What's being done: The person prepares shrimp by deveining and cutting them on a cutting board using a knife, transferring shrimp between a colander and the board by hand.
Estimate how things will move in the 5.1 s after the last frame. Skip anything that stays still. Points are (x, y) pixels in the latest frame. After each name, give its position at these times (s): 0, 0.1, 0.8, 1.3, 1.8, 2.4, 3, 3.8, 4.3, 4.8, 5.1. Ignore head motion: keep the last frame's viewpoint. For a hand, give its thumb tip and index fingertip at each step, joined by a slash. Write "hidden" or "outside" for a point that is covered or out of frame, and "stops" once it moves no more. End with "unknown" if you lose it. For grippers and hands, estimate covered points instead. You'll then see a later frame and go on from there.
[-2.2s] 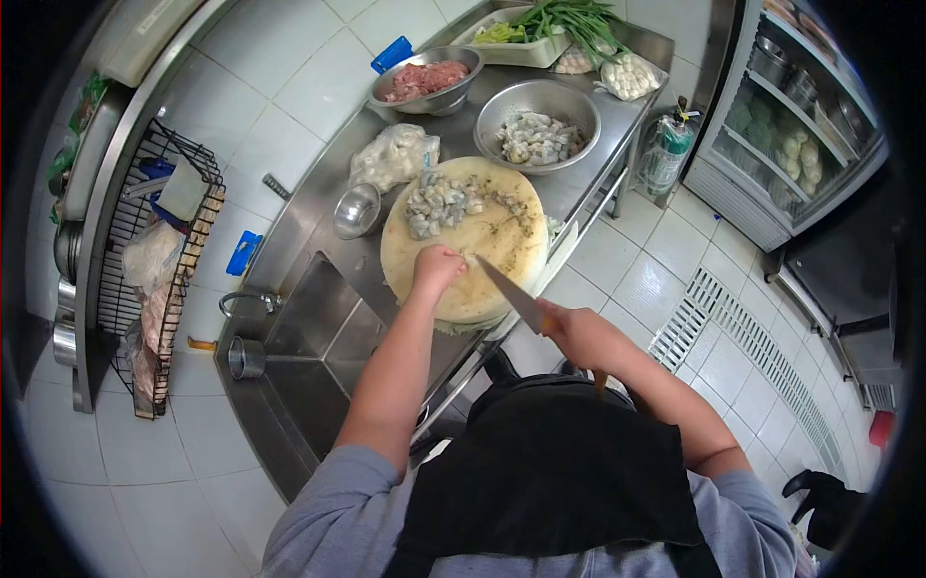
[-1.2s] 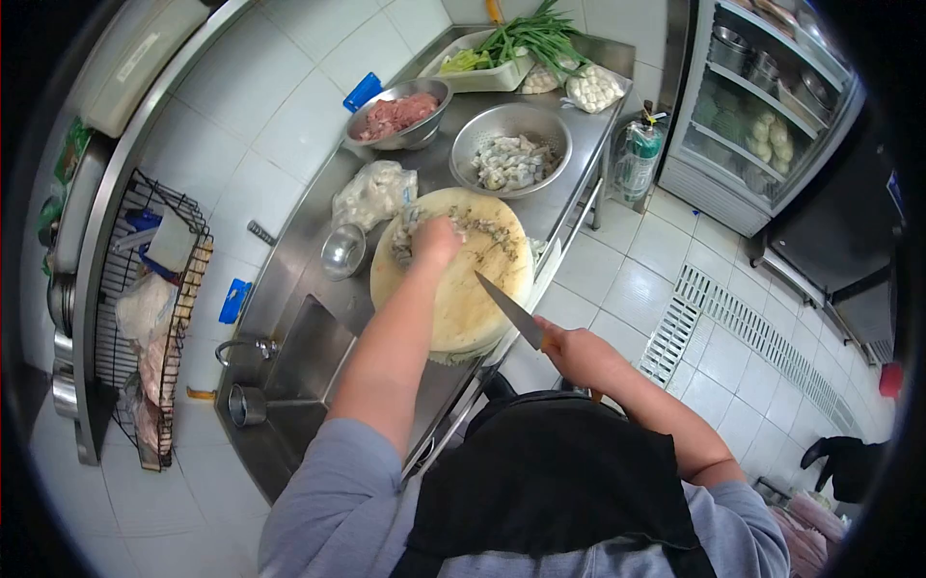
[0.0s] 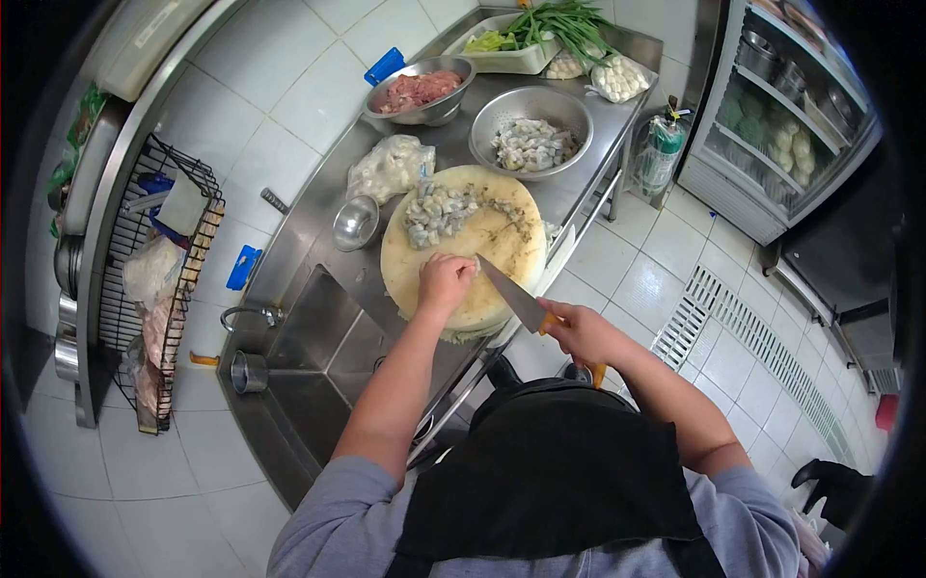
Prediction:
kitchen knife with orange handle: (532, 314) (528, 307) (544, 337) (543, 307) (539, 299) (538, 284) (536, 306) (535, 262) (508, 312) (518, 318) (528, 286)
raw peeled shrimp: (476, 264) (476, 263) (476, 275) (476, 266) (475, 263) (450, 272) hidden hidden hidden hidden hidden
raw peeled shrimp: hidden hidden hidden hidden hidden hidden hidden (426, 253) (426, 256) (431, 263) (466, 273)
left hand: (471, 269)/(470, 266) (472, 268)/(471, 264) (467, 268)/(467, 269) (465, 264)/(464, 272) (476, 274)/(468, 276) (453, 279)/(443, 279) (464, 214)/(459, 210) (425, 262)/(419, 259) (425, 263)/(420, 261) (428, 269)/(424, 265) (464, 285)/(457, 282)
right hand: (548, 328)/(539, 302) (543, 320)/(535, 295) (564, 348)/(550, 322) (560, 319)/(547, 292) (561, 315)/(547, 290) (562, 302)/(547, 277) (567, 327)/(546, 298) (561, 287)/(540, 256) (540, 329)/(507, 302) (558, 323)/(530, 295) (555, 304)/(540, 272)

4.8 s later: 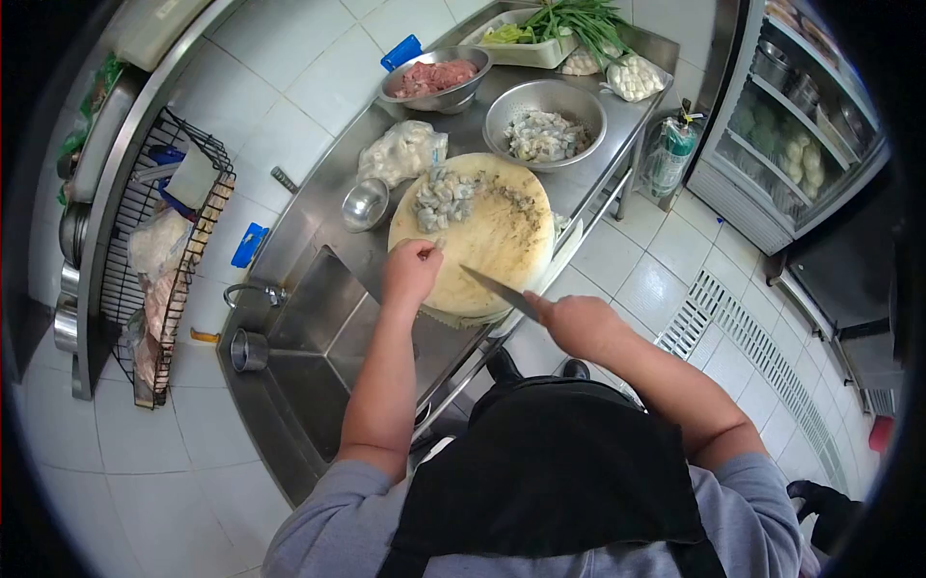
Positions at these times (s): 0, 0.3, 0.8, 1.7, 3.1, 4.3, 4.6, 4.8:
kitchen knife with orange handle: (524, 303) (535, 272) (565, 278) (546, 310) (569, 321) (544, 316) stops
raw peeled shrimp: (440, 246) (473, 258) (475, 258) (487, 262) (487, 282) (478, 264) stops
left hand: (436, 250)/(432, 247) (470, 270)/(463, 267) (475, 267)/(469, 261) (483, 265)/(481, 262) (482, 268)/(480, 270) (477, 284)/(478, 280) (430, 275)/(429, 275) (412, 248)/(411, 248)
right hand: (564, 311)/(537, 281) (562, 292)/(548, 260) (602, 321)/(578, 287) (564, 324)/(556, 300) (588, 334)/(573, 309) (564, 331)/(549, 302) stops

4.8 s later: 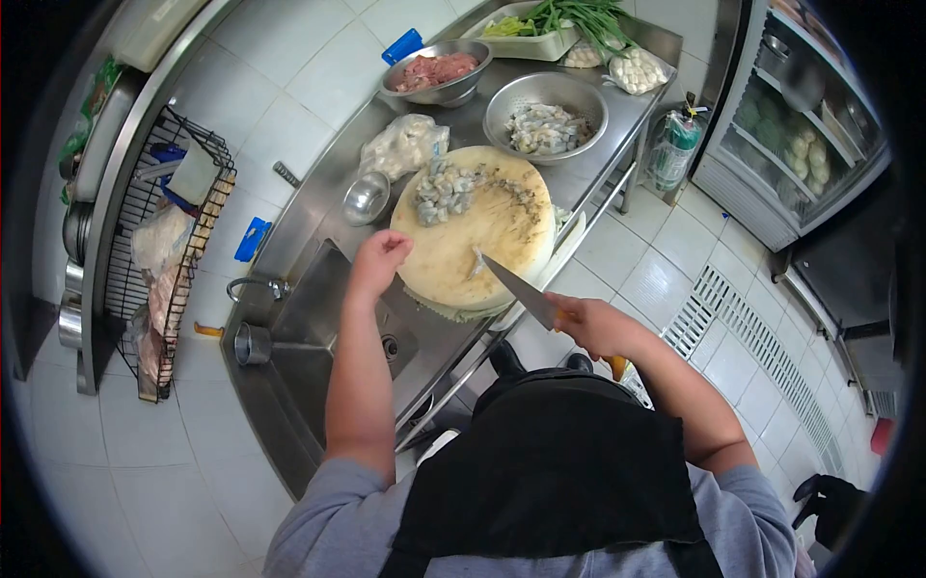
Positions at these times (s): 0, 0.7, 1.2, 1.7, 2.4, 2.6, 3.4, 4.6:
kitchen knife with orange handle: (540, 308) (537, 321) (535, 325) (544, 326) (534, 307) (518, 300) (534, 275) (546, 298)
raw peeled shrimp: (476, 263) (475, 260) (473, 257) (473, 258) (457, 269) (460, 268) (426, 249) hidden
left hand: (411, 242)/(411, 242) (472, 275)/(470, 273) (472, 277)/(470, 276) (465, 266)/(463, 263) (452, 275)/(447, 271) (454, 279)/(450, 272) (424, 256)/(419, 253) (460, 177)/(457, 169)
right hand: (560, 325)/(545, 292) (555, 331)/(542, 309) (555, 337)/(542, 309) (565, 344)/(552, 314) (546, 323)/(530, 295) (542, 317)/(528, 287) (561, 300)/(543, 264) (567, 318)/(551, 285)

